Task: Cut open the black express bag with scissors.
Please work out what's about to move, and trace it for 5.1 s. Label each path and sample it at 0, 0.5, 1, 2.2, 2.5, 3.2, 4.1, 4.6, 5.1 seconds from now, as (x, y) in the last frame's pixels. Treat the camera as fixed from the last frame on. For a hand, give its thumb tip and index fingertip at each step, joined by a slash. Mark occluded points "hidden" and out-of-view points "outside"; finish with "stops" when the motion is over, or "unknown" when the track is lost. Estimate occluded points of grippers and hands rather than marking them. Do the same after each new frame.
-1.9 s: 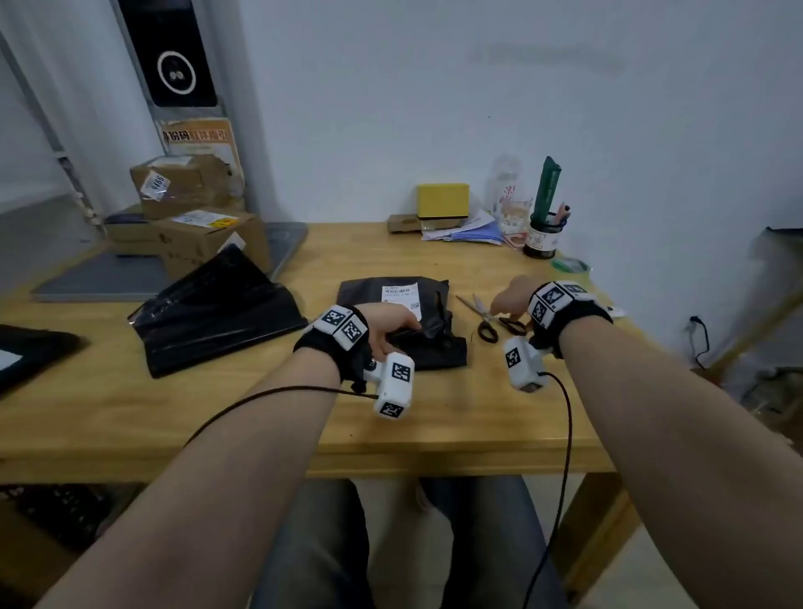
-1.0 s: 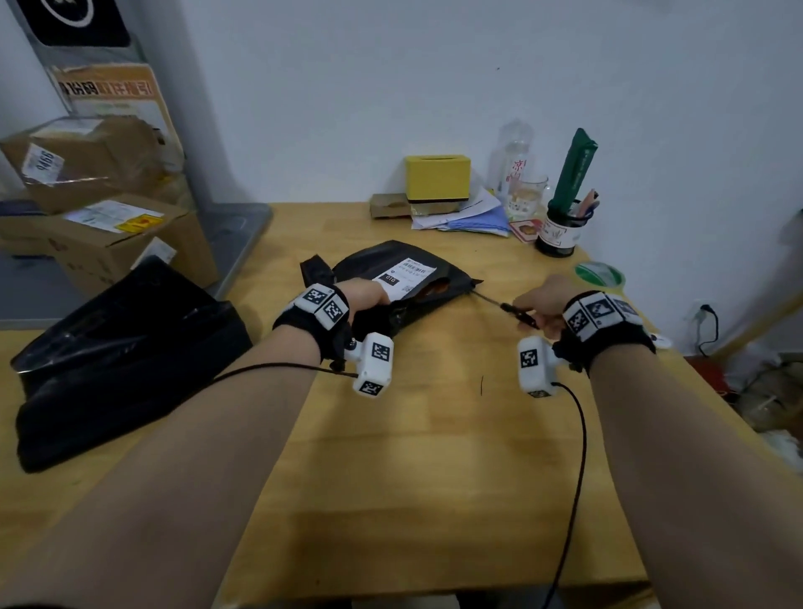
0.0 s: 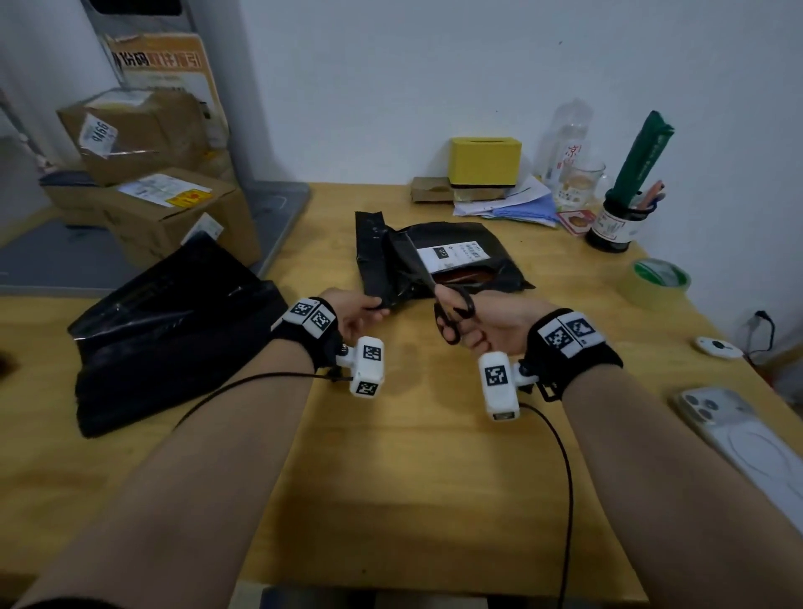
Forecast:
black express bag: (437, 261) (434, 264) (430, 266) (431, 265) (430, 266) (427, 268) (423, 272) stops
black-handled scissors: (439, 298) (434, 347) (407, 334) (403, 324) (404, 324) (404, 323) (405, 322) (402, 315) (400, 313)
white shipping label: (452, 256) (446, 257) (441, 259) (441, 259) (441, 260) (438, 263) (435, 267) stops
left hand: (378, 301)/(382, 311) (380, 301)/(380, 311) (389, 304)/(386, 313) (391, 309)/(390, 317) (390, 311)/(390, 317) (396, 319)/(394, 324) (400, 329)/(398, 339) (398, 335)/(397, 344) (402, 348)/(396, 356)
right hand: (429, 291)/(442, 326) (424, 330)/(442, 382) (399, 318)/(409, 366) (391, 307)/(407, 350) (390, 308)/(409, 349) (390, 308)/(410, 348) (391, 305)/(410, 344) (389, 303)/(408, 340) (387, 303)/(409, 336)

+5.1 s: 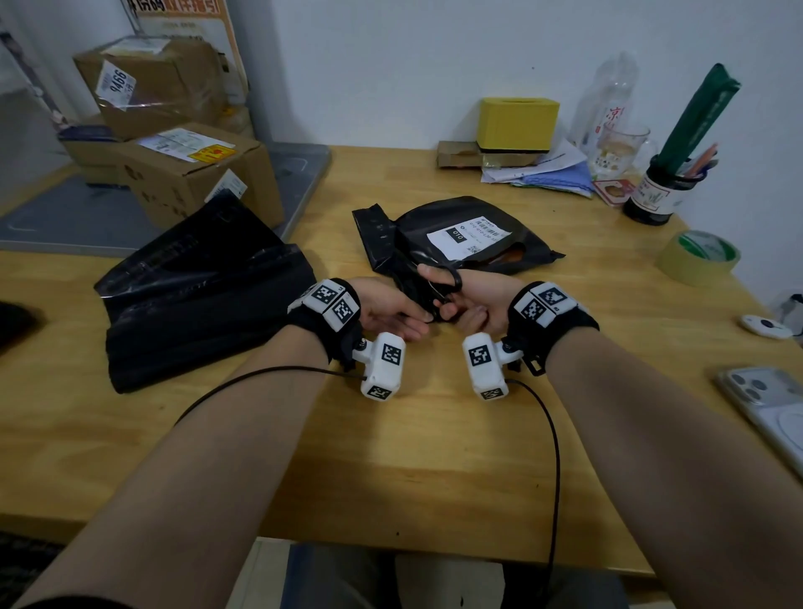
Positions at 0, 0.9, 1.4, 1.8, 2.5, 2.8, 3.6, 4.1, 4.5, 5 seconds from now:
black express bag: (454, 241) (457, 246) (460, 250) (458, 247) (456, 244) (460, 240) (459, 229) (451, 226) (446, 225) (439, 225)
black-handled scissors: (430, 280) (445, 291) (486, 293) (486, 279) (436, 302) (421, 282) (415, 265) (411, 262) (416, 257) (415, 255)
white shipping label: (467, 237) (469, 240) (476, 242) (477, 236) (468, 238) (466, 238) (464, 232) (457, 228) (453, 226) (450, 225)
left hand: (431, 316)/(425, 324) (441, 322)/(432, 330) (407, 317)/(408, 275) (396, 256)/(389, 265) (376, 263)/(358, 255) (375, 256)/(363, 254) (388, 271)/(396, 265) (385, 275)/(398, 267) stops
right hand: (418, 269)/(439, 304) (433, 280)/(452, 320) (481, 280)/(491, 324) (479, 261)/(490, 306) (425, 284)/(446, 336) (405, 262)/(427, 312) (402, 248)/(427, 285) (395, 250)/(425, 285) (405, 248)/(437, 276) (401, 252)/(436, 278)

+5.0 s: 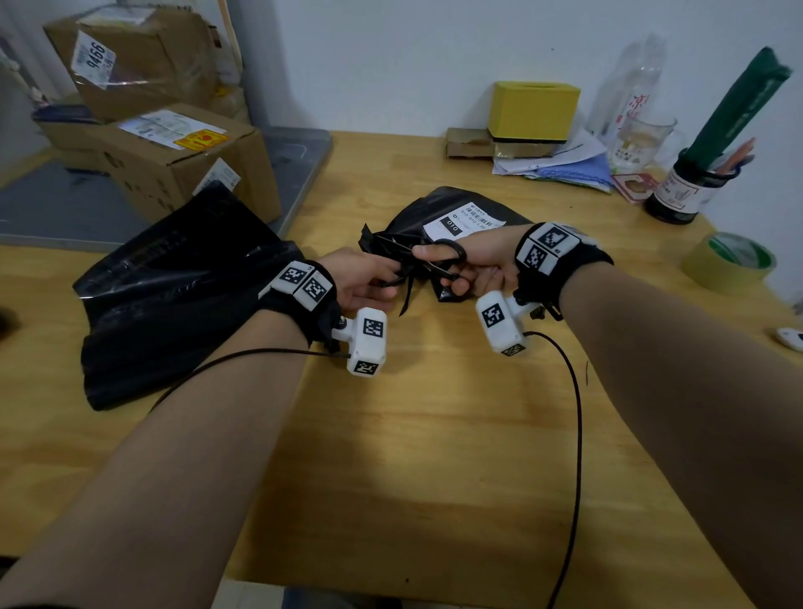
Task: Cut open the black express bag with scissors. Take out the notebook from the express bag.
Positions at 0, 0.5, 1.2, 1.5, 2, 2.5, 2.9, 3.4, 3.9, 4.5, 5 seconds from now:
black express bag: (452, 224) (450, 221) (445, 221) (444, 219) (441, 217) (437, 213) (425, 213) (422, 215) (437, 241) (480, 259) (452, 242)
black-handled scissors: (425, 257) (424, 254) (420, 254) (418, 253) (416, 249) (408, 247) (387, 245) (385, 239) (514, 238) (551, 324) (550, 340)
black plastic strip: hidden hidden hidden hidden hidden hidden hidden hidden hidden (400, 187) (593, 149)
white shipping label: (463, 224) (461, 221) (456, 219) (456, 218) (453, 216) (449, 213) (435, 211) (433, 212) (441, 223) (460, 222) (450, 230)
left hand: (391, 282)/(402, 270) (393, 284)/(405, 273) (395, 286)/(406, 277) (396, 288)/(407, 280) (397, 290)/(405, 282) (396, 291)/(405, 283) (401, 304)/(411, 296) (403, 302)/(414, 295) (407, 268)/(406, 271) (398, 196)/(395, 187) (555, 192)/(538, 189)
right hand: (411, 255)/(448, 283) (409, 250)/(447, 280) (404, 247)/(443, 277) (402, 246)/(440, 277) (401, 241)/(438, 275) (391, 242)/(432, 275) (372, 244)/(411, 267) (375, 236)/(408, 270) (484, 233)/(497, 257) (531, 292)/(550, 316) (631, 146)/(564, 215)

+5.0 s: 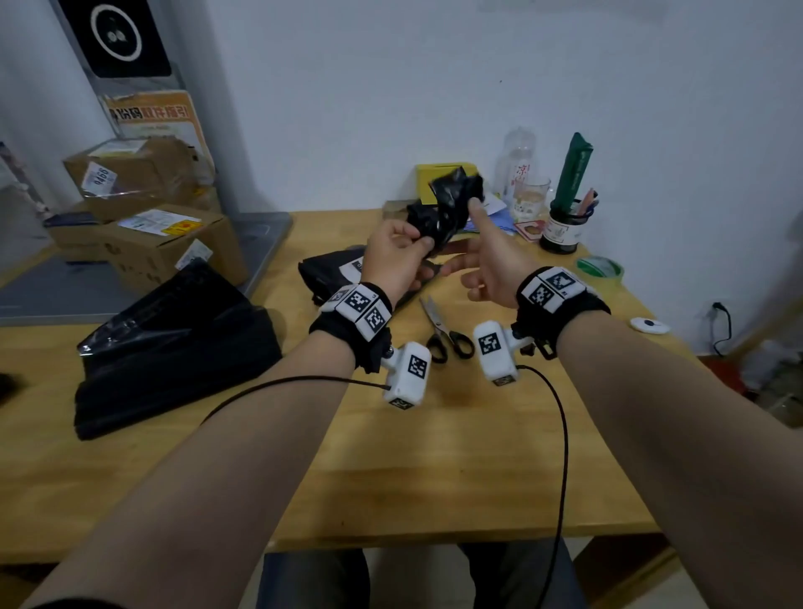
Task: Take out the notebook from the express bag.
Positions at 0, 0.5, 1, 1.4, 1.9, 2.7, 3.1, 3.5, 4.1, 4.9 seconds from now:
black express bag: (339, 272) (339, 272) (365, 275) (362, 262) (369, 278) (364, 293) (366, 293) (366, 285) (366, 280) (371, 280)
brown notebook: hidden hidden hidden hidden hidden (369, 330) (369, 332) (372, 319) (377, 315) (395, 321)
black plastic strip: (445, 207) (538, 286) (560, 322) stops
white shipping label: (353, 270) (353, 270) (368, 266) (365, 260) (378, 260) (377, 281) (379, 283) (383, 271) stops
left hand: (427, 236)/(414, 235) (416, 281)/(409, 274) (314, 276)/(310, 269) (337, 275)/(346, 270) (362, 264)/(369, 263) (341, 312)/(342, 309) (338, 318)/(333, 318) (336, 317)/(335, 319) (333, 309)/(331, 314) (330, 304)/(333, 305)
right hand: (465, 204)/(443, 251) (526, 281)/(504, 309) (406, 272)/(403, 289) (338, 292)/(334, 305) (372, 300)/(375, 303) (396, 309)/(406, 321) (398, 313)/(404, 315) (402, 308)/(404, 308) (404, 296)/(408, 302) (430, 306)/(431, 313)

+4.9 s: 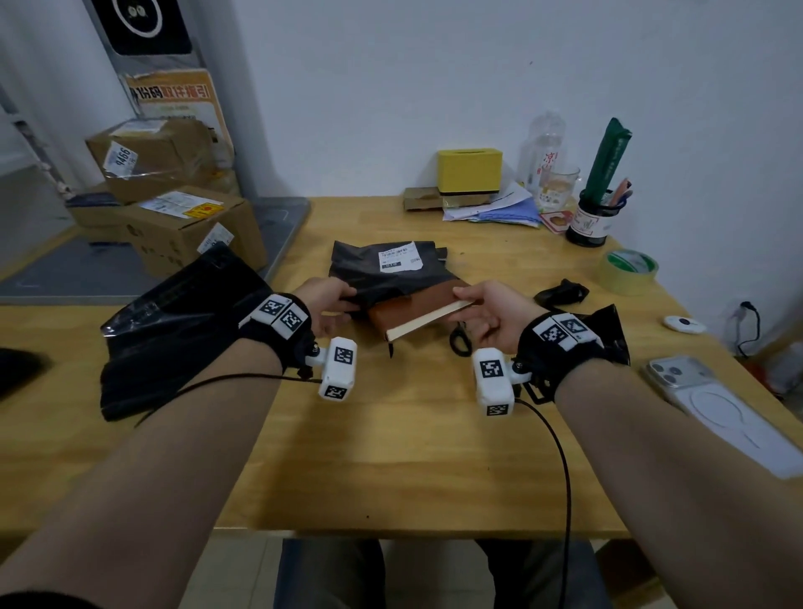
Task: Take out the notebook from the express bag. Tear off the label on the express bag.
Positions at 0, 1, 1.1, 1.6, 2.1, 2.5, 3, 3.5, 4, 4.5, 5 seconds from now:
black express bag: (393, 269) (390, 270) (397, 271) (397, 271) (397, 271) (397, 271) (397, 271) (375, 265) (387, 263) (392, 251) (392, 253)
brown notebook: (420, 311) (417, 349) (418, 351) (458, 256) (529, 237) (531, 240) (515, 253) stops
left hand: (353, 292)/(355, 293) (350, 287)/(350, 290) (349, 283)/(349, 287) (363, 242)/(367, 242) (400, 236)/(404, 236) (398, 243)/(403, 244) (367, 275)/(369, 275) (373, 280)/(364, 294) (385, 288)/(380, 293) (379, 260)/(379, 264) (383, 260)/(383, 251)
right hand: (456, 298)/(457, 305) (474, 320)/(480, 336) (477, 319)/(484, 337) (532, 253)/(535, 265) (557, 256)/(548, 252) (547, 253)/(540, 250) (506, 246)/(504, 248) (391, 255)/(382, 263) (401, 284)/(392, 287) (406, 261)/(395, 260) (414, 249)/(403, 245)

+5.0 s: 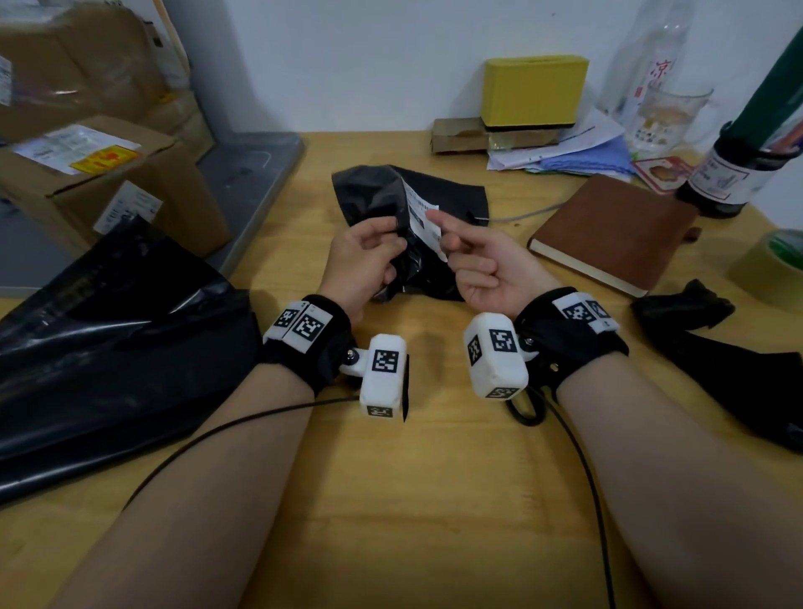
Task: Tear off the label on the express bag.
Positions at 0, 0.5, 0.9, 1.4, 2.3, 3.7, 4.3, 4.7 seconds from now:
black express bag: (412, 224) (414, 201) (409, 204) (409, 202) (408, 207) (411, 205) (437, 173) (433, 179)
white shipping label: (424, 221) (432, 193) (426, 197) (426, 197) (425, 205) (428, 204) (438, 185) (435, 188)
left hand: (397, 242)/(398, 226) (407, 243)/(413, 230) (406, 228)/(407, 225) (407, 230)/(411, 229) (404, 234)/(413, 232) (400, 229)/(405, 227) (378, 220)/(384, 214) (393, 223)/(394, 227)
right hand: (446, 226)/(428, 218) (428, 233)/(426, 225) (424, 239)/(422, 233) (419, 240)/(420, 237) (429, 233)/(425, 238) stops

